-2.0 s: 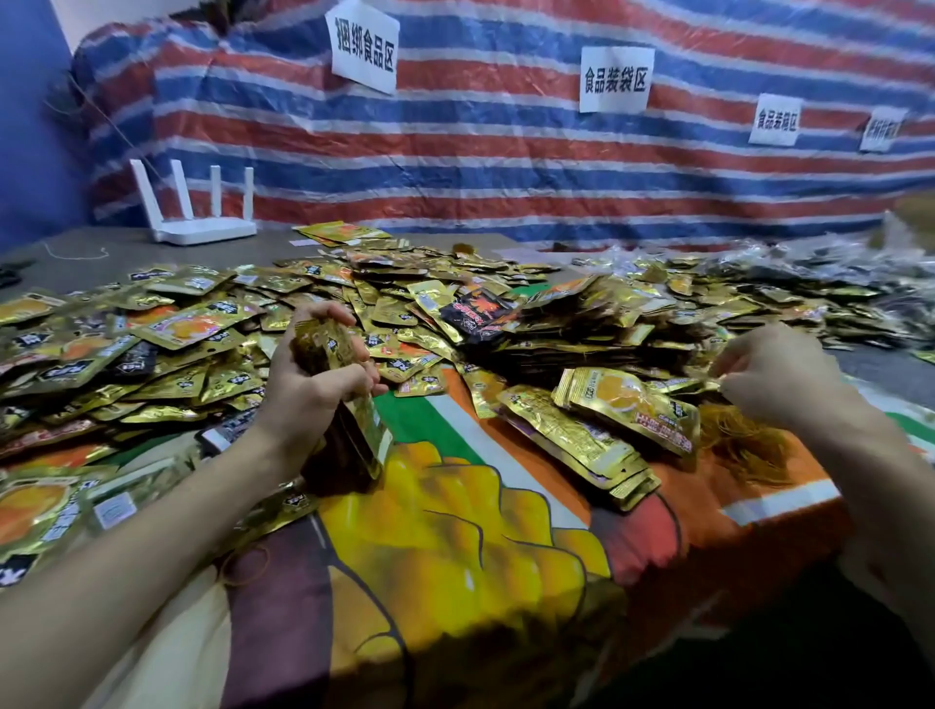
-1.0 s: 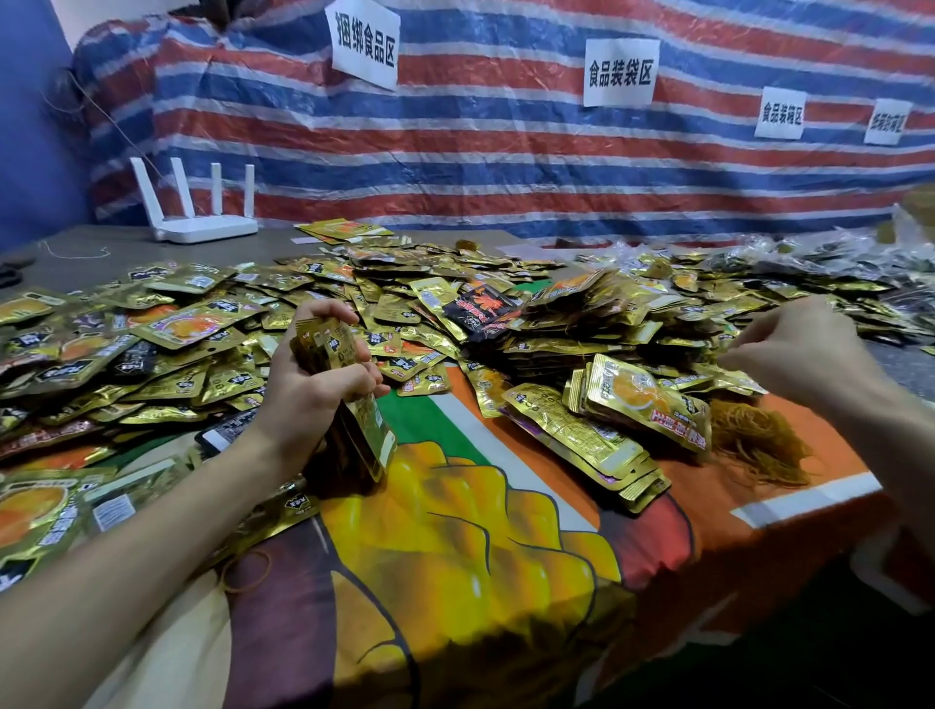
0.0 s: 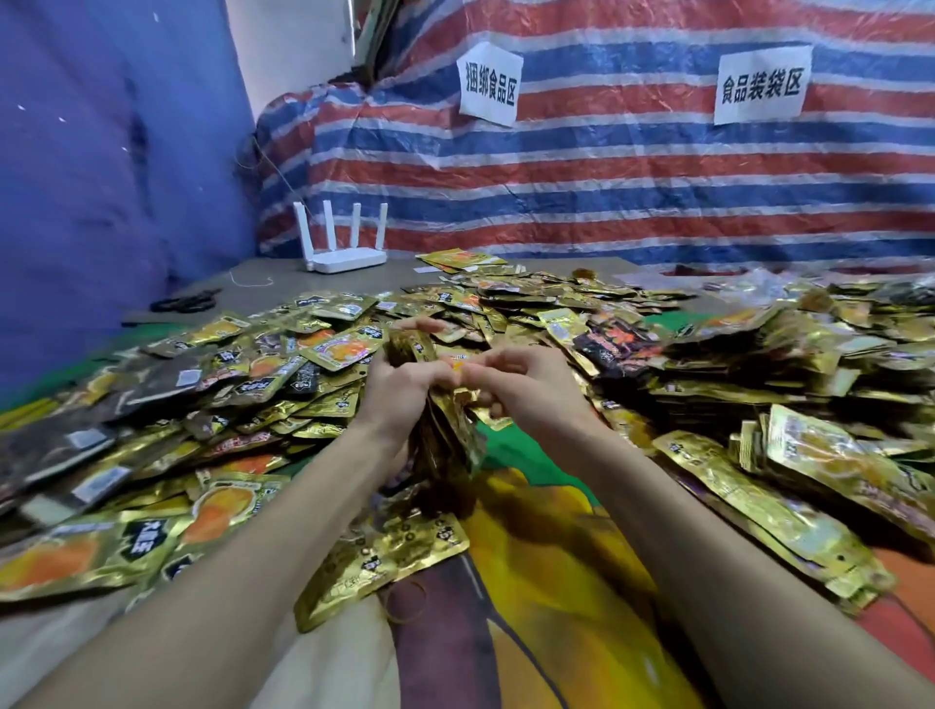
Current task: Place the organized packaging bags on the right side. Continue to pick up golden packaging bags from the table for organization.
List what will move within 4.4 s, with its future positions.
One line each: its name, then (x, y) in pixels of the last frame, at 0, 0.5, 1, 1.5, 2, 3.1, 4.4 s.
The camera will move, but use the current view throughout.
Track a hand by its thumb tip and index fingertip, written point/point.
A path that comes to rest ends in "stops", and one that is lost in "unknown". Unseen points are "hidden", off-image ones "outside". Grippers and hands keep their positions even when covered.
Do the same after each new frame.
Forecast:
stack of golden snack packets: (438, 409) (461, 417) (453, 412) (450, 423) (437, 415) (447, 372) (461, 375)
thin yellow rubber band: (460, 374) (485, 383) (474, 376) (469, 384) (465, 391) (461, 384) (455, 364)
left hand: (454, 383)/(448, 331) (487, 396)/(479, 341) (470, 387)/(465, 331) (470, 391)/(477, 345) (455, 381)/(448, 329) (459, 328)/(442, 297) (457, 338)/(441, 316)
right hand: (459, 371)/(462, 383) (509, 382)/(476, 375) (477, 371)/(466, 363) (536, 324)/(516, 324) (473, 400)/(464, 373) (442, 410)/(441, 365) (524, 355)/(471, 335)

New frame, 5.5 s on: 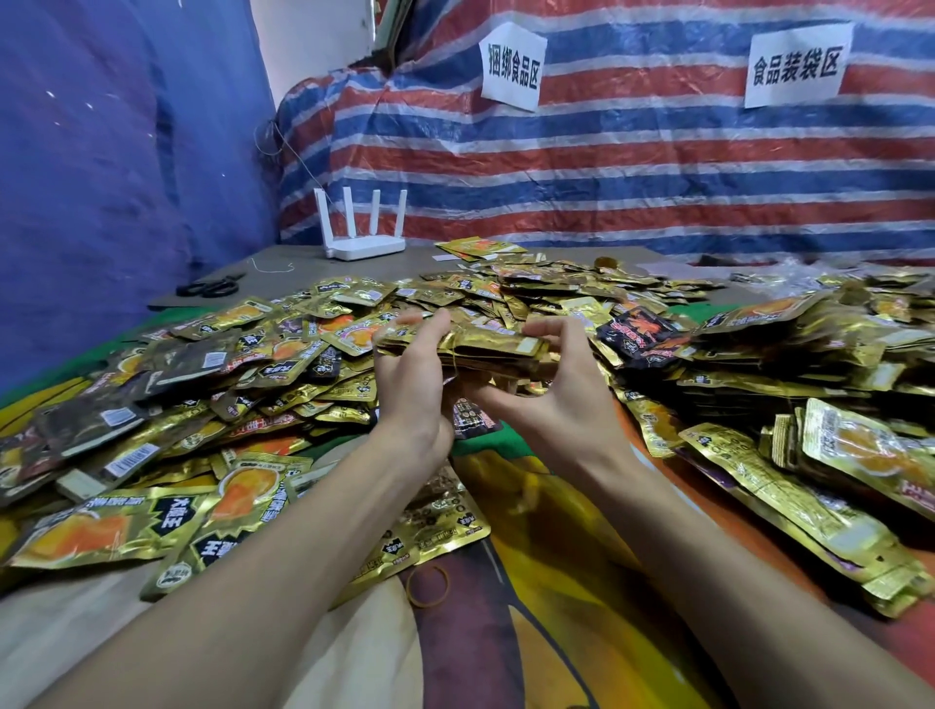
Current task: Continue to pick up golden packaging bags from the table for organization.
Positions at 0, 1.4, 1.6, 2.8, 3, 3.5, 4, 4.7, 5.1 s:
stack of golden snack packets: (465, 351) (503, 365) (538, 344) (626, 422) stops
stack of golden and black snack packets: hidden hidden hidden hidden hidden hidden hidden (468, 342) (469, 367)
golden packet with orange picture: hidden hidden hidden hidden hidden hidden hidden (423, 398) (419, 420)
left hand: (450, 316)/(429, 314) (505, 326)/(517, 337) (533, 332)/(517, 338) (432, 372)/(407, 316) (390, 378)/(358, 325) (343, 366)/(337, 354) (345, 348)/(358, 332) (412, 351)/(398, 313) (414, 378)/(390, 349)
right hand: (470, 393)/(522, 334) (468, 426)/(481, 322) (498, 393)/(508, 303) (508, 386)/(510, 311) (488, 396)/(486, 319) (477, 375)/(475, 350) (487, 365)/(485, 352) (466, 376)/(460, 361) (457, 361)/(459, 353)

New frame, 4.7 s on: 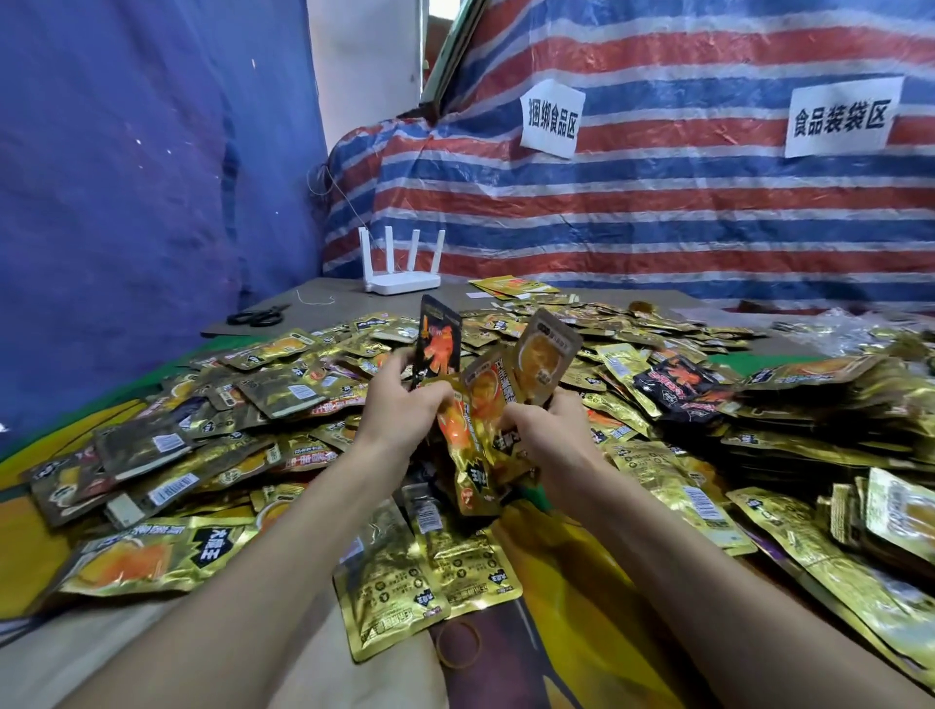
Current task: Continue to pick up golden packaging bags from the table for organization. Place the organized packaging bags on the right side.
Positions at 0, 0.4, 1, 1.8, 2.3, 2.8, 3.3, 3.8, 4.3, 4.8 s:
stack of golden and black snack packets: (504, 387) (504, 412) (506, 429) (516, 418) (498, 418) (511, 402) (511, 381) (499, 385) (499, 394) (499, 417)
golden packet with orange picture: (465, 450) (460, 470) (546, 576) stops
left hand: (448, 393)/(437, 356) (448, 420)/(427, 391) (418, 372)/(416, 370) (535, 425)/(487, 369) (448, 391)/(413, 360) (525, 360)/(470, 345) (530, 425)/(505, 367) (518, 433)/(486, 346) (526, 443)/(488, 348) (522, 461)/(493, 357)
right hand: (501, 421)/(496, 406) (493, 406)/(495, 398) (487, 429)/(492, 418) (502, 391)/(485, 404) (508, 390)/(501, 394) (512, 364)/(488, 359) (493, 362)/(473, 346) (526, 316)/(440, 365) (529, 328)/(464, 340) (522, 359)/(485, 333)

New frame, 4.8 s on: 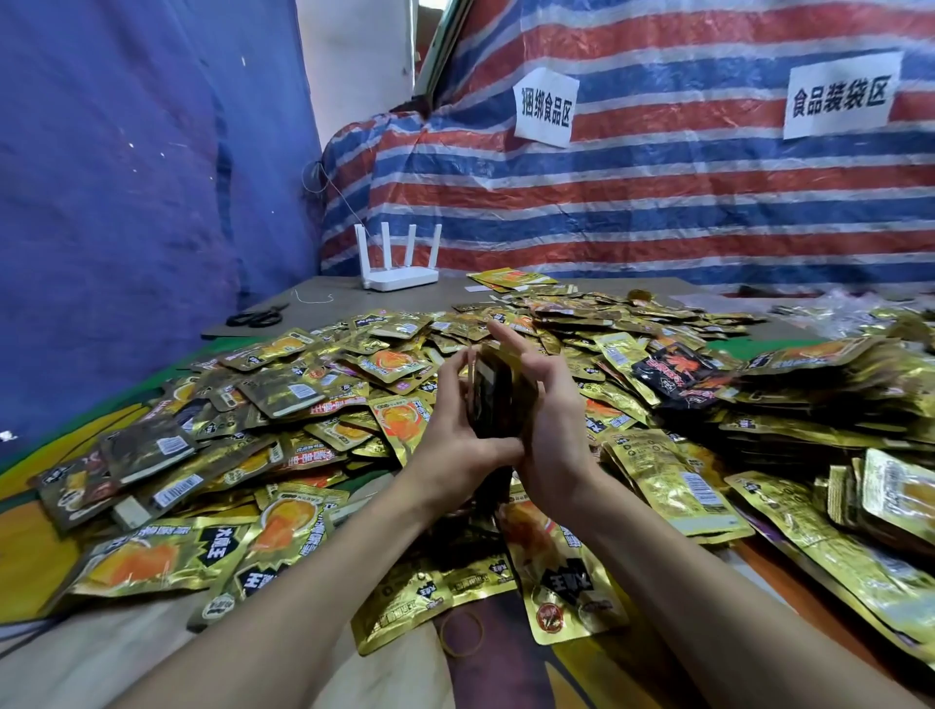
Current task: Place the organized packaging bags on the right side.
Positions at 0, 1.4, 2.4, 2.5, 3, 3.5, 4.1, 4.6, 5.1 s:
stack of golden and black snack packets: (497, 409) (489, 400) (605, 431) (633, 434) (663, 405) (627, 391) (522, 414) (453, 428) (473, 436)
thin yellow rubber band: hidden hidden hidden hidden hidden outside (666, 399) (493, 408) (505, 412)
left hand: (520, 452)/(490, 350) (520, 418)/(506, 382) (640, 474)/(642, 413) (663, 478)/(669, 414) (702, 462)/(701, 392) (677, 446)/(667, 385) (567, 419)/(563, 378) (498, 416)/(492, 422) (508, 438)/(504, 439)
right hand: (517, 351)/(480, 326) (432, 400)/(446, 381) (850, 452)/(849, 446) outside outside outside (658, 380)/(665, 391) (494, 393)/(498, 403) (546, 396)/(534, 397)

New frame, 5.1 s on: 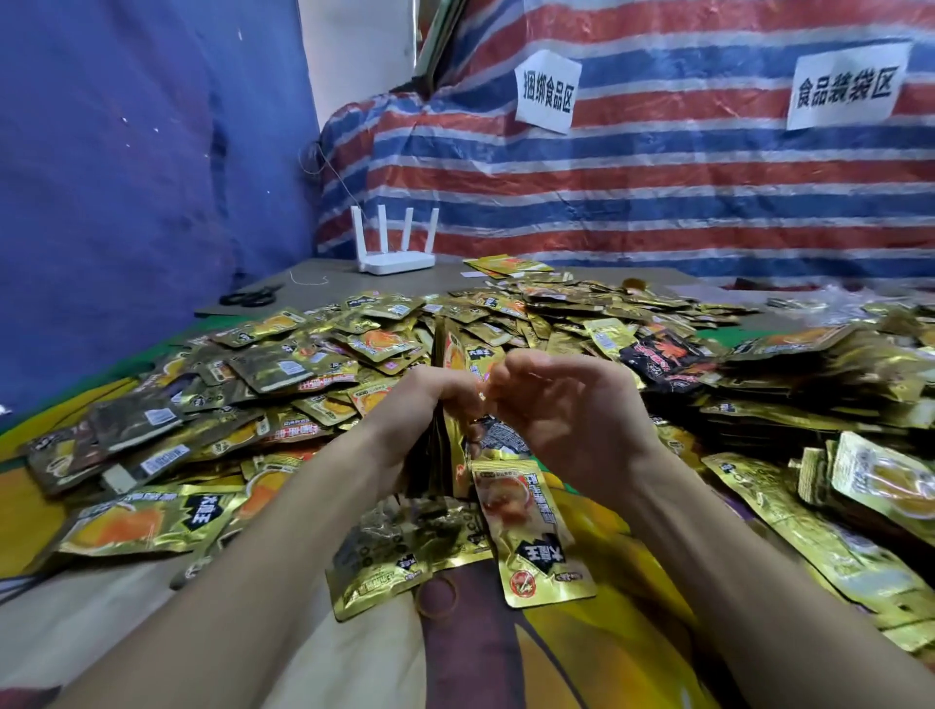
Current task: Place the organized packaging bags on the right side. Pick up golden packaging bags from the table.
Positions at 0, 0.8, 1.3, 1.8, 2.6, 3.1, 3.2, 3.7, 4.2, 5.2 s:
stack of golden and black snack packets: (454, 409) (426, 371) (421, 369) (450, 385) (463, 391) (471, 394) (472, 386) (669, 369) (677, 387) (694, 423)
thin yellow rubber band: (485, 386) (448, 403) (439, 414) (458, 404) hidden hidden hidden hidden hidden hidden
left hand: (489, 413)/(484, 412) (458, 357)/(448, 340) (436, 337)/(430, 335) (473, 364)/(510, 369) (514, 383)/(478, 348) (505, 373)/(476, 332) (504, 363)/(461, 297) (514, 396)/(520, 381) (503, 393)/(495, 375) (422, 377)/(398, 345)
right hand: (525, 371)/(513, 371) (439, 424)/(446, 366) (408, 459)/(430, 368) (458, 436)/(455, 389) (460, 468)/(467, 383) (446, 470)/(450, 375) (454, 458)/(453, 370) (657, 412)/(709, 367) (613, 403)/(674, 374) (467, 375)/(479, 344)

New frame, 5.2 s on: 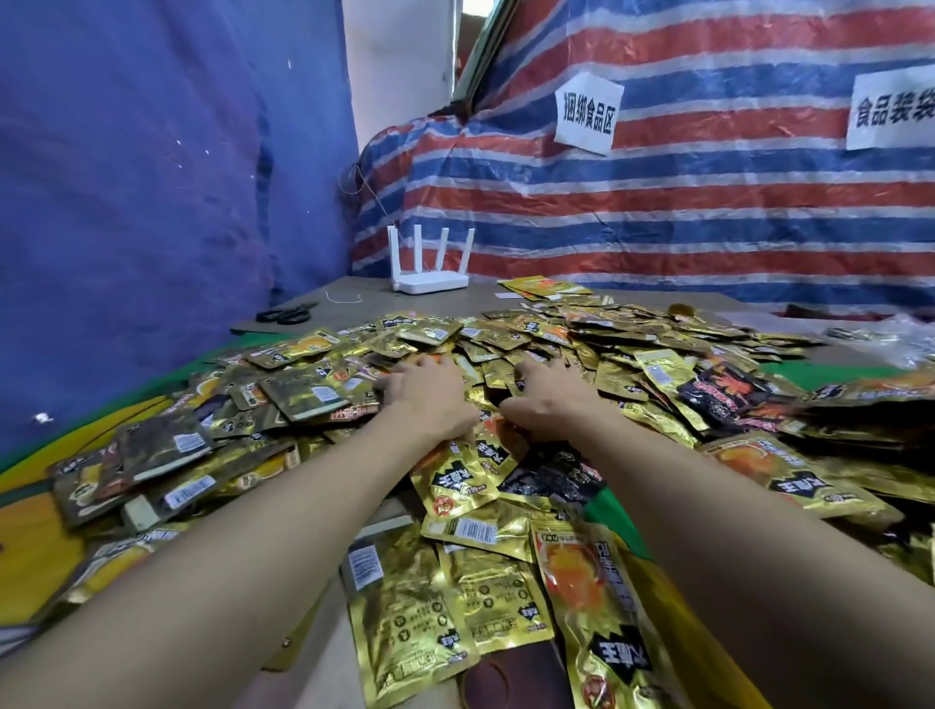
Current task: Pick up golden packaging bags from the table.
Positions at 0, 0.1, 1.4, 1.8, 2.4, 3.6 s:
handful of golden snack packets: hidden hidden (504, 420) (504, 422) (500, 439) (530, 433)
left hand: (461, 408)/(436, 372) (441, 393)/(437, 379) (466, 367)/(458, 351) (468, 358)/(461, 339) (533, 436)/(516, 397) (543, 479)/(534, 415)
right hand: (509, 407)/(521, 372) (511, 407)/(522, 373) (535, 378)/(537, 380) (548, 379)/(532, 393) (542, 371)/(508, 381) (533, 354)/(479, 402)

